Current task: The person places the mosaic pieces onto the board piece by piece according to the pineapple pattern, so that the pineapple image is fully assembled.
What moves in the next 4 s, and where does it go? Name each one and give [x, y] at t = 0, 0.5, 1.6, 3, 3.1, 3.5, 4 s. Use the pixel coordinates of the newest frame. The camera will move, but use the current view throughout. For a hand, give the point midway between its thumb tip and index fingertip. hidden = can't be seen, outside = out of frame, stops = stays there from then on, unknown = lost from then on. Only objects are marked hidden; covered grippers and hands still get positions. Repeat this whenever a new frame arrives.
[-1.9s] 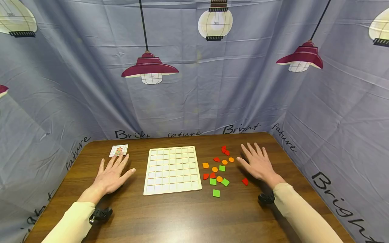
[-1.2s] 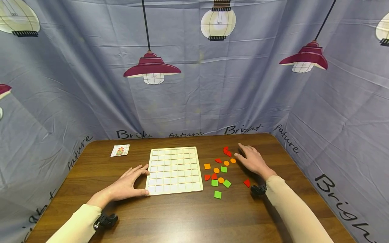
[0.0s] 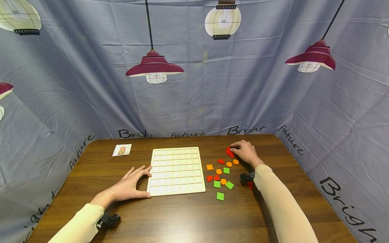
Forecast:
red triangle mosaic piece: [229, 148] [229, 148] [234, 150] [233, 149] [231, 148] [216, 147] [195, 151]
right hand: [235, 148] [234, 149] [240, 150] [239, 150] [236, 149] [222, 149] [200, 152]

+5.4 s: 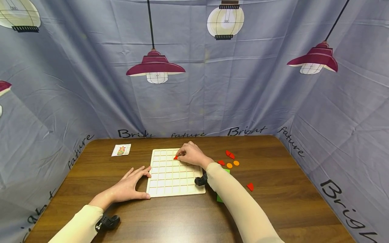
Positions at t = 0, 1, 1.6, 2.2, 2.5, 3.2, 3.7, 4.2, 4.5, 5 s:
right hand: [181, 158] [180, 158] [180, 158] [183, 156] [198, 151] [230, 153] [238, 157] stops

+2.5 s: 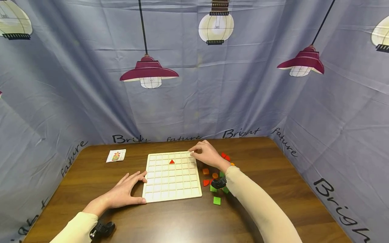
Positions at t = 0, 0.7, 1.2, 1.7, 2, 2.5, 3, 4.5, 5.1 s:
right hand: [193, 153] [225, 155] [233, 159] [233, 158] [232, 158] [232, 158] [236, 162] [211, 172] [211, 172]

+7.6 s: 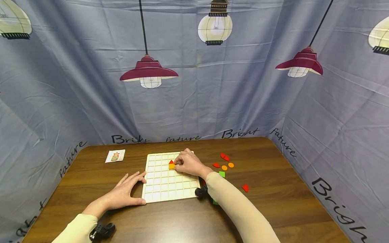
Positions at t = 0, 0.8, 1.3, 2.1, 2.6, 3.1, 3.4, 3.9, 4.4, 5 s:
right hand: [177, 167] [176, 168] [176, 168] [196, 158] [207, 157] [222, 155] [228, 156] [233, 158] stops

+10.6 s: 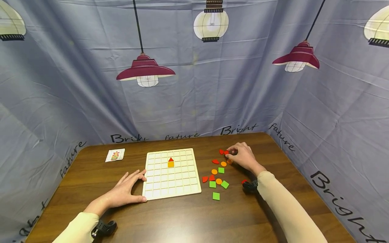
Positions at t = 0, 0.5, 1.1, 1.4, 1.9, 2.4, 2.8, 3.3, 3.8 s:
red quarter-circle mosaic piece: [227, 153] [194, 158] [178, 163] stops
right hand: [230, 154] [197, 159] [181, 165] [181, 165] [181, 165] [182, 164] [182, 164] [182, 162] [195, 157]

